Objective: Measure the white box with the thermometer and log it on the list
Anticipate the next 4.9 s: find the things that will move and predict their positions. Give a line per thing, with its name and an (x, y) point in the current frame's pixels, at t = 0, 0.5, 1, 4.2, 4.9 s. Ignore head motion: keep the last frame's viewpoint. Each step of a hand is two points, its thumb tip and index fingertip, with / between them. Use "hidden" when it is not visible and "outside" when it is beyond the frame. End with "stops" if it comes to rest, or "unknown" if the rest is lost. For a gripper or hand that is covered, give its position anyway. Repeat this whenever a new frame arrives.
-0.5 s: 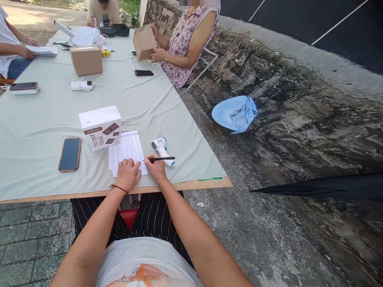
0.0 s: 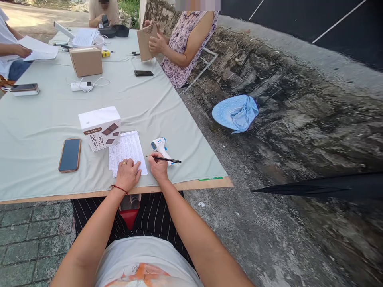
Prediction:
black pen: (165, 159) (157, 162) (147, 164) (146, 158) (146, 158)
left hand: (140, 170)/(140, 164) (139, 170)/(139, 164) (137, 172)/(138, 168) (102, 147)/(92, 139) (103, 147)/(92, 138)
right hand: (150, 156)/(150, 158) (149, 156)/(148, 150) (146, 157)/(140, 147) unknown

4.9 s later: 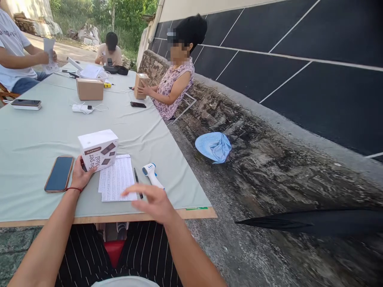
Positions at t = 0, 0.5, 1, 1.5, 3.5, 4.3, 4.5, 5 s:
white Super Meal box: (99, 150) (102, 154) (106, 155) (106, 156) (108, 155) (96, 149) stops
white and blue infrared thermometer: (152, 175) (149, 171) (116, 174) (115, 175) (127, 174) (153, 173) stops
left hand: (97, 168)/(87, 157) (97, 168)/(93, 158) (98, 168)/(96, 160) (99, 169)/(96, 159) (101, 171)/(93, 155) (94, 167)/(85, 155) (93, 171)/(77, 159) (130, 197)/(133, 195)
right hand: (129, 211)/(121, 205) (146, 176)/(149, 174) (113, 180)/(111, 183) (112, 182)/(111, 185) (124, 180)/(121, 184) (148, 178)/(153, 175) (150, 181)/(156, 174) (139, 180)/(137, 176)

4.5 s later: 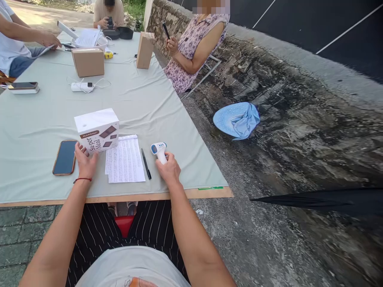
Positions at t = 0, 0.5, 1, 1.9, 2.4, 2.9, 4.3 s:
black pen: (146, 163) (144, 158) (154, 166) (159, 170) stops
left hand: (97, 153)/(80, 143) (137, 177)/(140, 175) stops
right hand: (158, 160)/(164, 153) (146, 160)/(144, 156) (150, 165)/(149, 157) (144, 167)/(144, 168) stops

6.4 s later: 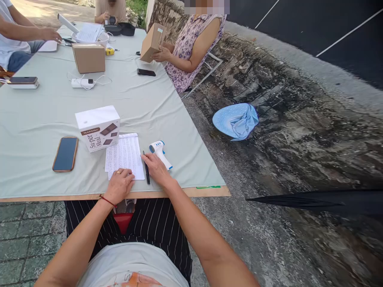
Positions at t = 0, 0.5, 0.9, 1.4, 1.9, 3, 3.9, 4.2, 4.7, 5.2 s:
white Super Meal box: (98, 128) (98, 129) (98, 129) (109, 136) (109, 135) (99, 127) (95, 123) (99, 123) stops
white and blue infrared thermometer: (160, 153) (159, 152) (149, 140) (115, 134) (114, 134) (145, 149) (162, 149) (164, 154) stops
black pen: (146, 168) (146, 167) (146, 167) (146, 167) (146, 167) (146, 167) (146, 167) (146, 167) (157, 169) (167, 175)
right hand: (149, 162)/(139, 158) (157, 161)/(164, 155) (148, 146)/(145, 152) (119, 139)/(118, 146) (118, 139)/(118, 148) (147, 156)/(143, 159) (159, 157)/(166, 152) (146, 162)/(149, 159) (157, 166)/(155, 159) (154, 168)/(152, 167)

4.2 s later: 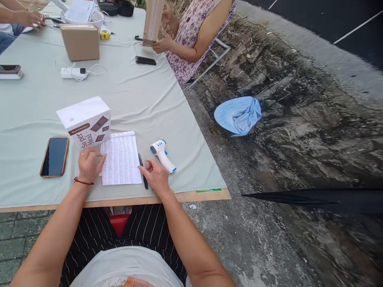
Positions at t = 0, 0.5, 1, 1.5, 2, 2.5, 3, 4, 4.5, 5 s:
black pen: (143, 171) (155, 171) (165, 179) (161, 175) (160, 176) stops
left hand: (106, 155)/(99, 154) (126, 179)/(125, 167) (126, 179)/(135, 169) stops
right hand: (143, 164)/(146, 160) (154, 168)/(153, 161) (151, 171)/(149, 169) (145, 171)/(143, 172) stops

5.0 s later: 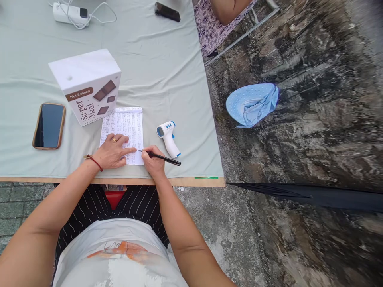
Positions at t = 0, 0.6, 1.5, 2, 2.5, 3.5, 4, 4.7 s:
white Super Meal box: (86, 86) (86, 86) (86, 86) (86, 86) (85, 86) (110, 109) stops
white and blue infrared thermometer: (168, 138) (168, 138) (168, 138) (168, 138) (164, 132) (119, 141) stops
black pen: (160, 157) (161, 157) (161, 157) (151, 157) (141, 145) stops
left hand: (124, 157)/(136, 150) (124, 157)/(136, 150) (124, 157)/(136, 150) (85, 122)/(78, 116) (90, 114)/(69, 95) (100, 122)/(93, 108) (100, 123)/(93, 108) (104, 128)/(97, 112)
right hand: (144, 153)/(143, 154) (145, 152)/(144, 153) (146, 153)/(145, 154) (149, 148)/(147, 139) (158, 144)/(157, 134) (120, 144)/(116, 143) (119, 144)/(114, 143) (116, 143)/(115, 145)

